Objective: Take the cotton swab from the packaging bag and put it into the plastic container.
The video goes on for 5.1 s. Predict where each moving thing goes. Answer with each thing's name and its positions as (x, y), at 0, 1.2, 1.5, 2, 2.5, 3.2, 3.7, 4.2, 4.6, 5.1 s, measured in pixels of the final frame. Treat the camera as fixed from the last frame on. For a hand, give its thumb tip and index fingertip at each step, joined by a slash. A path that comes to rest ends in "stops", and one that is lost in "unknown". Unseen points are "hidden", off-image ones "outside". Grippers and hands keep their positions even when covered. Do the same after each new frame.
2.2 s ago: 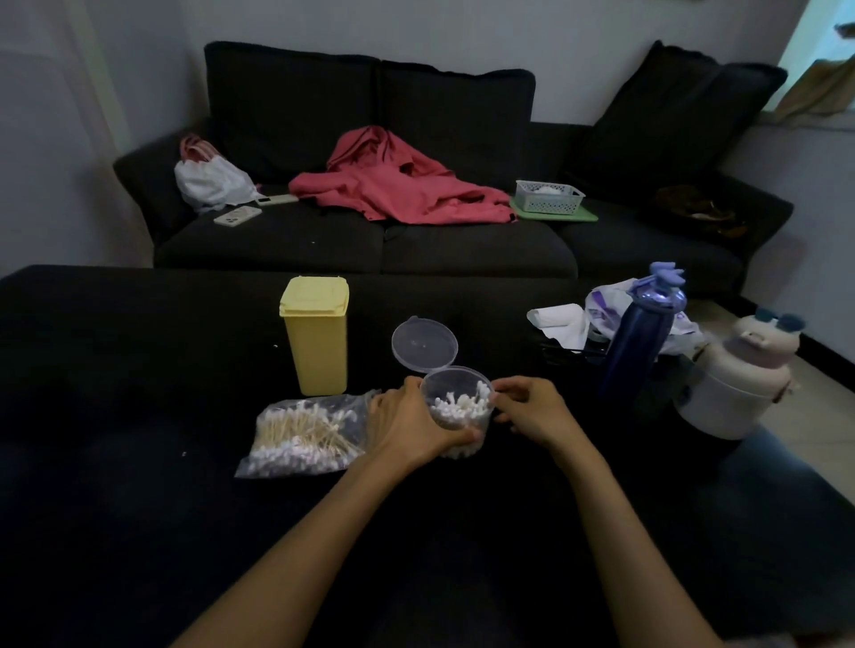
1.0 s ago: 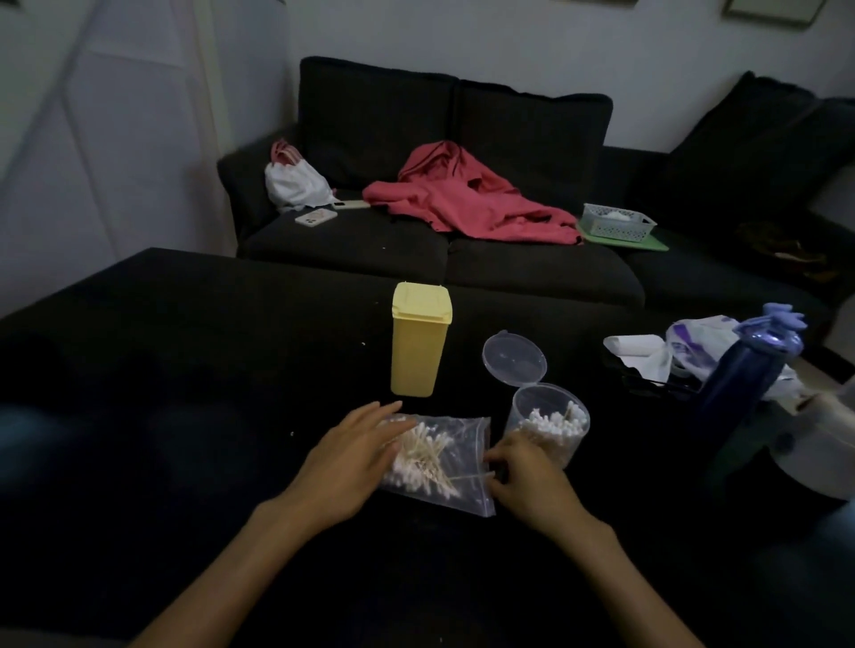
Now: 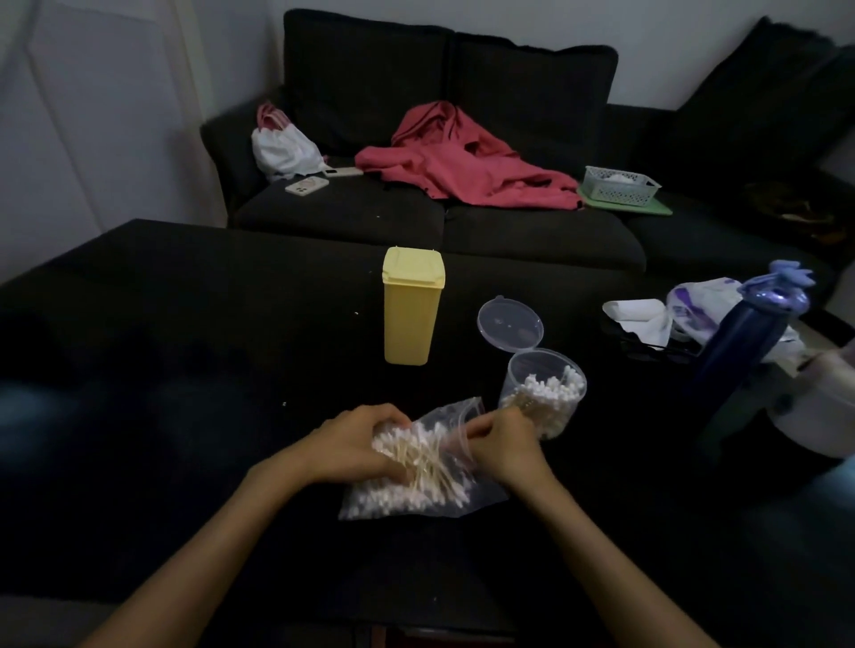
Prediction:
clear plastic bag of cotton swabs: (419, 468) (434, 459) (434, 459) (432, 457) (429, 454) (426, 463) (405, 430) stops
bunch of cotton swabs: hidden hidden hidden (477, 437) (487, 413) (480, 402) (529, 349) (563, 325) (568, 330) (564, 337)
left hand: (415, 478)/(418, 425) (427, 457)/(438, 413) (420, 453)/(430, 413) (409, 452)/(427, 414) (405, 443)/(424, 417) (430, 436)/(433, 428) (413, 351)/(401, 347) (547, 292)/(556, 336) (547, 319)/(559, 341) (549, 306)/(549, 332)
right hand: (448, 440)/(463, 458) (466, 447)/(473, 456) (469, 465)/(479, 478) (487, 453)/(481, 457) (478, 426)/(482, 428) (472, 404)/(467, 396) (524, 341)/(523, 335) (554, 318)/(548, 319) (555, 318)/(556, 321) (567, 315)/(576, 312)

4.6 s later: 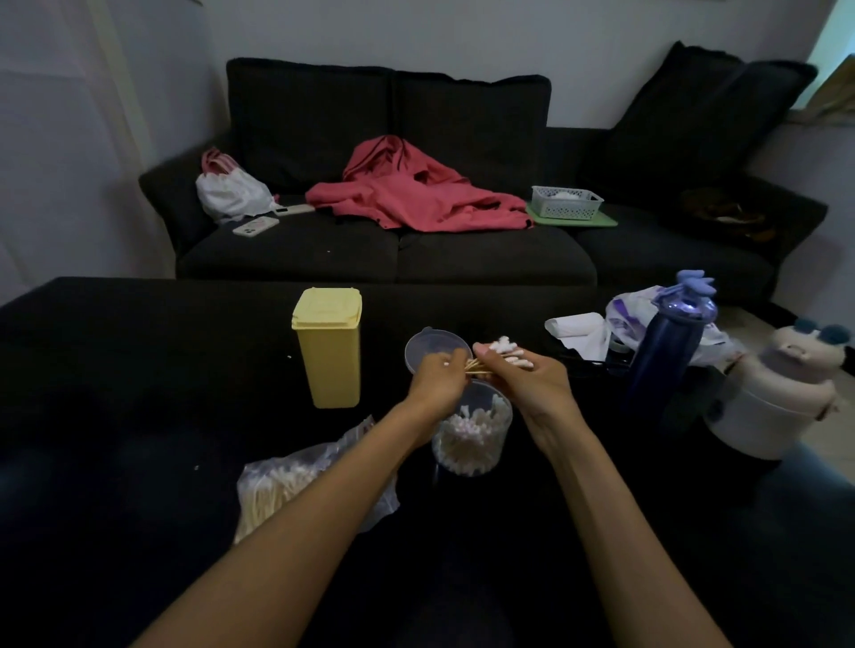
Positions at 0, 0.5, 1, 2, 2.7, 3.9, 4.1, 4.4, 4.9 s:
clear round plastic container with hinged lid: (472, 429) (472, 429) (472, 429) (476, 424) (461, 387) (477, 407) (476, 411) (472, 416) (469, 431)
bunch of cotton swabs: (486, 359) (482, 367) (483, 358) (492, 378) (459, 381) (463, 405) hidden hidden hidden
left hand: (465, 350)/(480, 371) (464, 337)/(467, 364) (459, 328)/(474, 348) (499, 455)/(461, 394) (494, 419)/(441, 350) (497, 446)/(466, 363) (493, 448)/(459, 370) (488, 438)/(462, 376) (490, 451)/(463, 392)
right hand: (468, 349)/(474, 351) (480, 345)/(493, 340) (478, 340)/(477, 352) (489, 366)/(494, 366) (444, 375)/(458, 367) (452, 390)/(437, 380) (467, 388)/(453, 359) (450, 404)/(439, 375) (472, 369)/(456, 362)

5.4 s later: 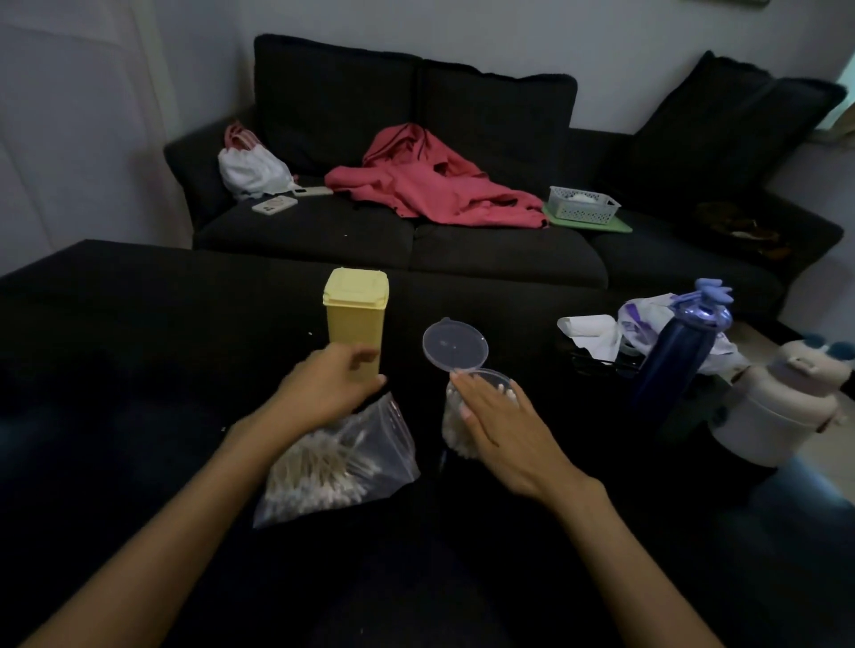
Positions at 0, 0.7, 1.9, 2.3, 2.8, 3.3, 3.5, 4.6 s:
clear plastic bag of cotton swabs: (339, 465) (320, 471) (360, 460) (356, 459) (357, 463) (357, 462) (359, 463) (348, 458)
left hand: (387, 376)/(381, 342) (330, 464)/(285, 482) (344, 452)/(343, 446) (343, 454)/(350, 440) (344, 454)/(344, 434) (347, 454)/(349, 438) (354, 467)/(353, 441) (327, 458)/(335, 431)
right hand: (464, 403)/(451, 369) (390, 464)/(373, 467) (399, 469)/(407, 471) (408, 469)/(399, 475) (409, 477)/(401, 491) (410, 477)/(403, 490) (392, 475)/(392, 487) (408, 458)/(418, 472)

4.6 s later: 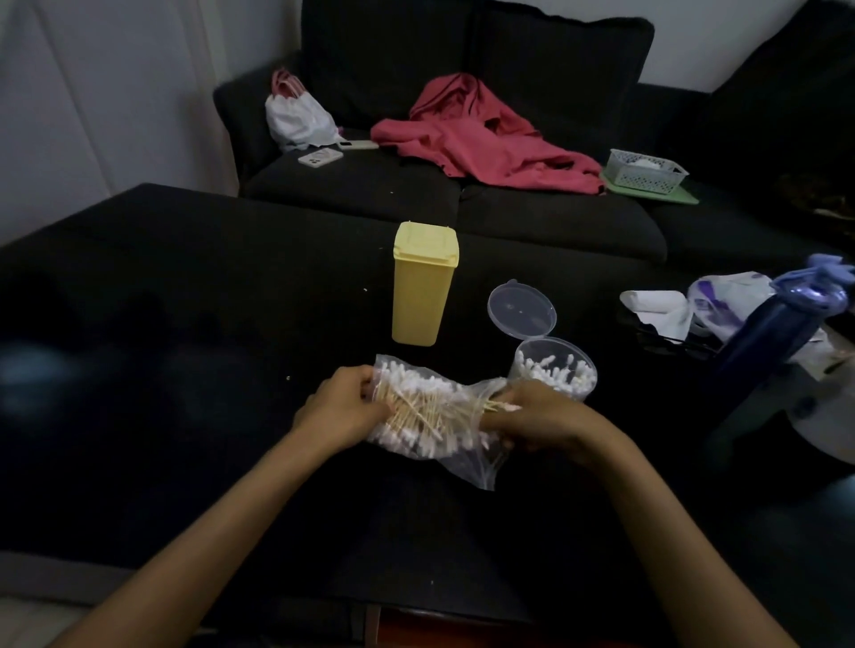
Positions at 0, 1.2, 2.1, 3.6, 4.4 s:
clear plastic bag of cotton swabs: (433, 415) (430, 416) (430, 428) (409, 436) (408, 407)
bunch of cotton swabs: (486, 406) (467, 392) (483, 386) (476, 378) (569, 327)
left hand: (394, 414)/(401, 388) (430, 403)/(430, 369) (428, 409)/(440, 383) (423, 416)/(440, 399) (499, 287)/(495, 310)
right hand: (476, 421)/(489, 436) (444, 400)/(458, 375) (473, 400)/(466, 385) (481, 373)/(472, 369) (570, 323)/(564, 321)

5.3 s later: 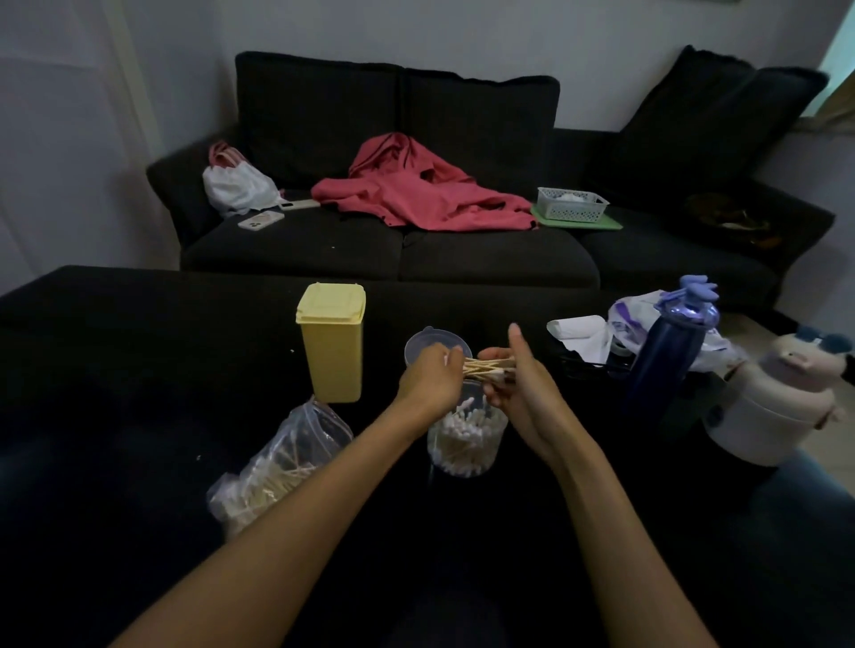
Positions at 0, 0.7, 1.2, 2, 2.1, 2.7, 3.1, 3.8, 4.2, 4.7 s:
clear plastic bag of cotton swabs: (281, 468) (281, 468) (281, 468) (281, 468) (281, 468) (281, 468) (281, 468) (281, 468) (281, 468) (245, 504)
clear round plastic container with hinged lid: (466, 432) (466, 432) (466, 432) (444, 423) (437, 419) (442, 430) (450, 431) (464, 427) (447, 427) (447, 427)
bunch of cotton swabs: (485, 369) (485, 353) (501, 361) (457, 390) (443, 395) (441, 420) (435, 417) hidden hidden hidden
left hand: (459, 341)/(467, 367) (462, 325)/(478, 354) (410, 406)/(423, 410) (466, 466)/(421, 382) (462, 457)/(415, 378) (474, 471)/(438, 388) (467, 478)/(435, 389) (476, 465)/(459, 404) (362, 427)/(369, 403) (260, 474)/(222, 534)
right hand: (501, 332)/(471, 357) (469, 341)/(470, 333) (499, 345)/(492, 355) (447, 377)/(449, 378) (423, 382)/(430, 376) (430, 416)/(431, 407) (447, 410)/(439, 397) (495, 404)/(486, 392) (459, 393)/(448, 381) (337, 473)/(331, 467)

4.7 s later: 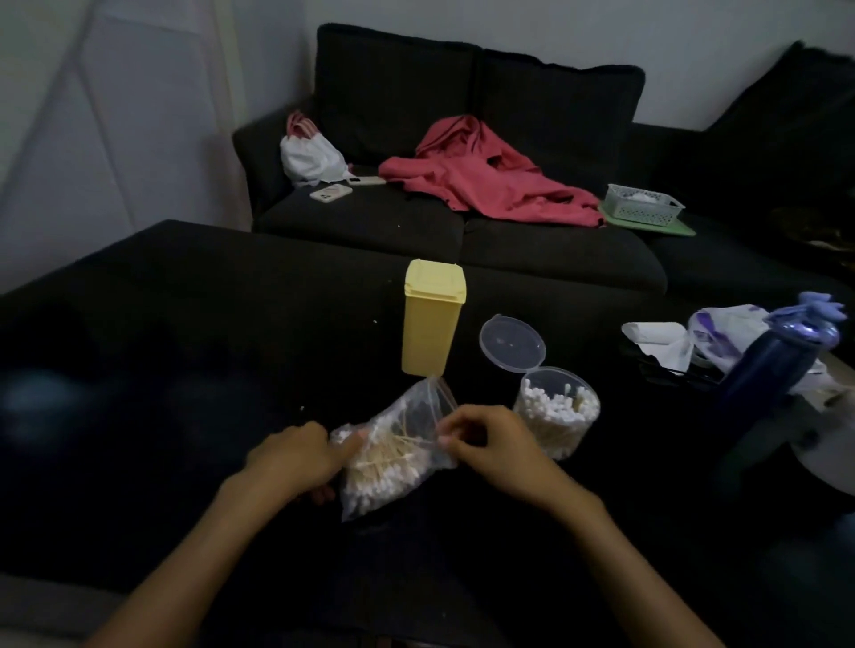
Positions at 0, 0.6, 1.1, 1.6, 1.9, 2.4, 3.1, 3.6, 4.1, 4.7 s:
clear plastic bag of cotton swabs: (394, 452) (449, 452) (460, 456) (461, 459) (456, 460) (450, 460) (416, 435) stops
bunch of cotton swabs: hidden hidden hidden hidden (487, 445) (490, 449) (529, 432) (572, 392) (585, 366) (584, 356)
left hand: (365, 430)/(331, 479) (410, 420)/(407, 438) (445, 435)/(447, 440) (462, 453)/(427, 430) (448, 452)/(413, 430) (444, 448)/(408, 428) (402, 398)/(344, 379) (589, 344)/(552, 407) (590, 352)/(581, 365) (585, 331)/(542, 316)
right hand: (441, 439)/(433, 433) (463, 447)/(462, 445) (465, 457)/(468, 471) (461, 458)/(465, 477) (474, 456)/(458, 456) (480, 459)/(481, 480) (528, 444)/(533, 458) (553, 394)/(543, 407) (575, 380)/(573, 374) (594, 328)/(580, 355)

